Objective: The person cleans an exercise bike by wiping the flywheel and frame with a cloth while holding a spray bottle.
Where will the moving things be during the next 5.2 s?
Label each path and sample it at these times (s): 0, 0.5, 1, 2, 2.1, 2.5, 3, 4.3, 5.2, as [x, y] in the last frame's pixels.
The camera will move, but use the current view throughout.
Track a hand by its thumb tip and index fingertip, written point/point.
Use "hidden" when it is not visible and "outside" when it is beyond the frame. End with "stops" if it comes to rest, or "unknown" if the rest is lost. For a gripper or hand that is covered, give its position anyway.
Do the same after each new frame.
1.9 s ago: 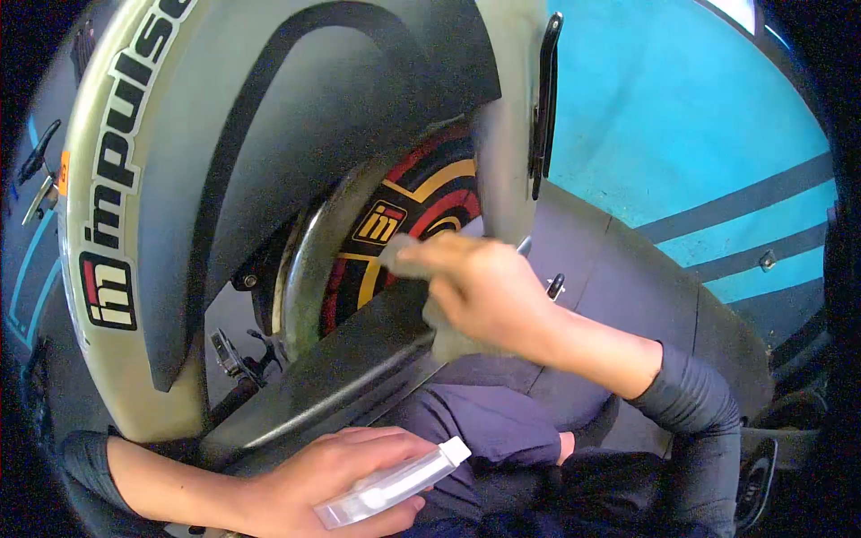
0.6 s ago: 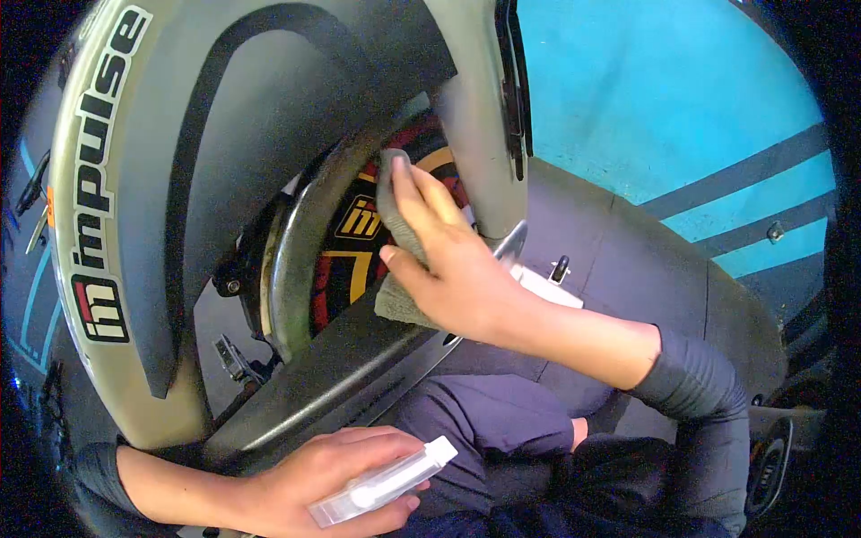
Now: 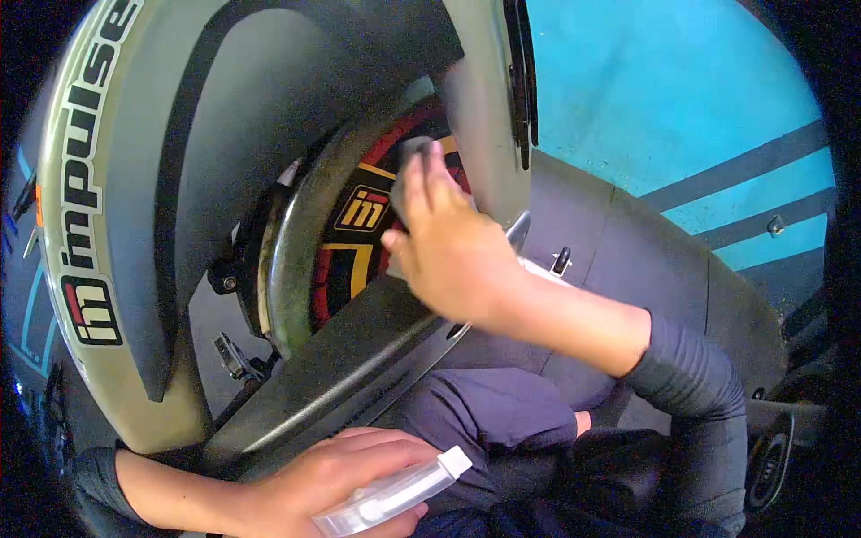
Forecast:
grey cleaning cloth: [410, 188] [422, 218] [410, 220] [410, 199] [429, 200] [423, 231] [400, 199] [500, 186] [445, 278]
right hand: [392, 234]/[421, 160] [345, 278]/[382, 188] [407, 196]/[447, 137] [404, 216]/[441, 145] [382, 251]/[406, 153] [364, 293]/[358, 201] [419, 258]/[383, 186] [503, 227]/[479, 187] [479, 321]/[430, 275]

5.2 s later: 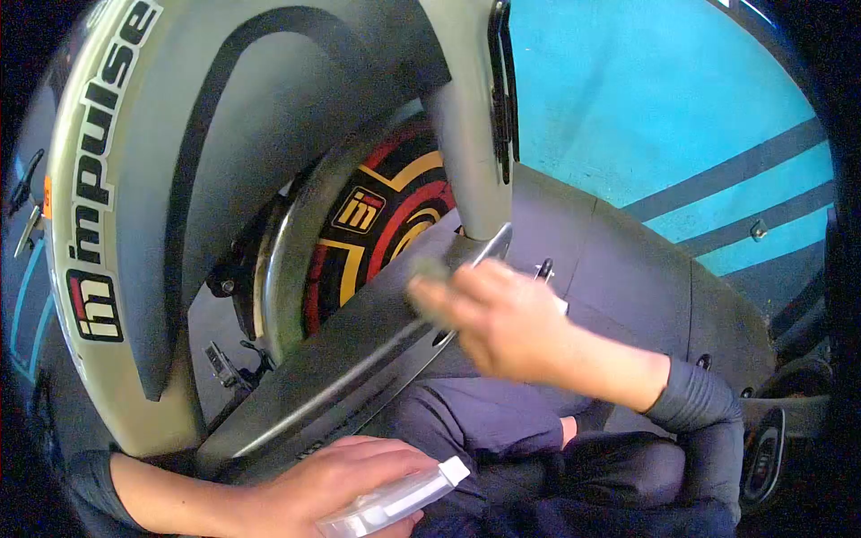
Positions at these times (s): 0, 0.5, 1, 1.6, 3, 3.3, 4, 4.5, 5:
grey cleaning cloth: [433, 285] [428, 319] [472, 282] [472, 285] [515, 249] [508, 256] [520, 257] [520, 261] [519, 280]
clear spray bottle with white nozzle: [393, 502] [392, 501] [398, 503] [389, 495] [394, 468] stops
left hand: [415, 528]/[444, 474] [411, 526]/[441, 475] [415, 530]/[448, 479] [413, 520]/[439, 473] [397, 491]/[432, 451] [403, 499]/[428, 453] [395, 493]/[431, 452] [401, 498]/[428, 454] [402, 500]/[432, 454]
right hand: [467, 326]/[418, 282] [455, 362]/[412, 305] [483, 313]/[462, 262] [488, 315]/[467, 266] [521, 253]/[515, 224] [520, 265]/[506, 232] [517, 247]/[520, 226] [520, 239]/[520, 226] [515, 251]/[519, 236]

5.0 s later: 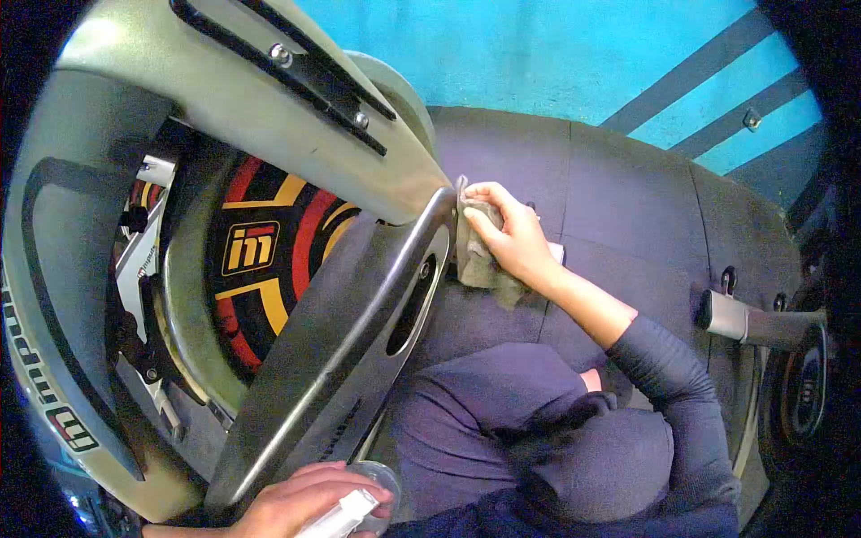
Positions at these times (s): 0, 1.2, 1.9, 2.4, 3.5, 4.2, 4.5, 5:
grey cleaning cloth: [482, 247] [452, 389] [462, 316] [457, 341] [458, 250] [466, 248] [457, 226] [454, 238]
clear spray bottle with white nozzle: [350, 510] [354, 517] [360, 520] [363, 525] [356, 518] stops
left hand: outside/[385, 494] outside/[388, 503] outside/[390, 506] outside/[395, 508] [366, 537]/[389, 499] stops
right hand: [467, 215]/[468, 195] [424, 355]/[417, 353] [459, 270]/[452, 278] [444, 307]/[440, 309] [459, 247]/[449, 219] [457, 241]/[460, 223] [452, 217]/[454, 202] [450, 237]/[447, 219]

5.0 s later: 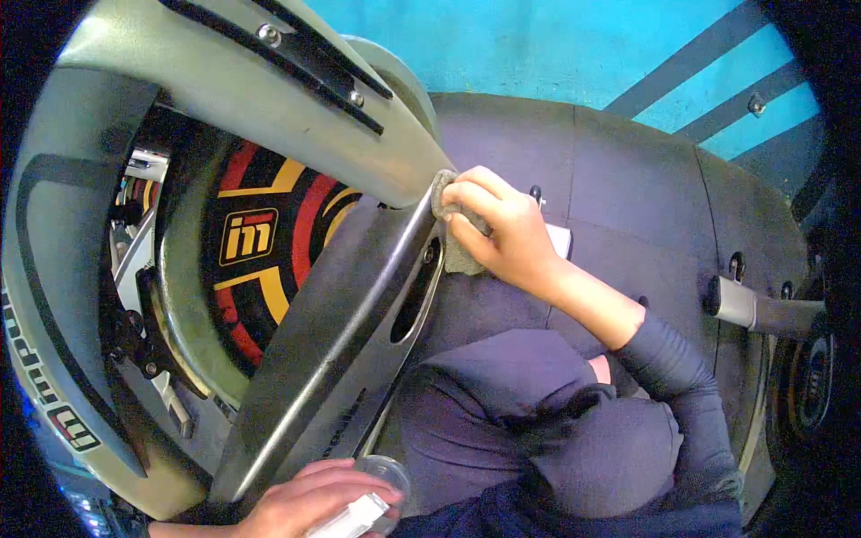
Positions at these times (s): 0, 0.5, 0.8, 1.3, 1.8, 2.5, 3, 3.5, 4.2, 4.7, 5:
grey cleaning cloth: [457, 222] [454, 241] [454, 247] [463, 253] [454, 266] [428, 327] [430, 309] [440, 297] [432, 311] [433, 310] [438, 304]
right hand: [453, 221]/[450, 202] [453, 247]/[451, 236] [455, 253]/[453, 242] [463, 258]/[461, 243] [459, 273]/[451, 248] [442, 351]/[410, 326] [451, 324]/[415, 315] [454, 308]/[422, 294] [442, 329]/[418, 311] [447, 322]/[418, 307] [445, 321]/[422, 300]

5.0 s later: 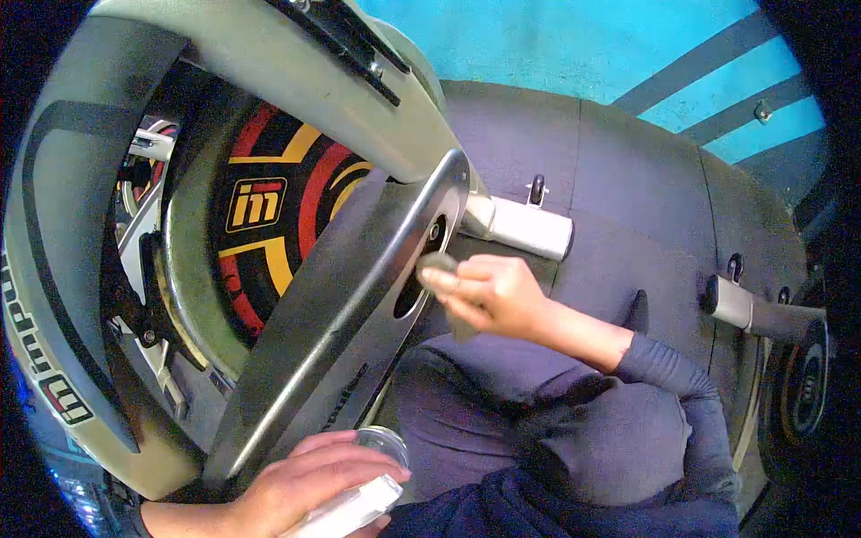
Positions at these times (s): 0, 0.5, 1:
grey cleaning cloth: [441, 281] [432, 317] [455, 249]
right hand: [447, 298]/[426, 276] [433, 337]/[407, 313] [467, 265]/[441, 245]

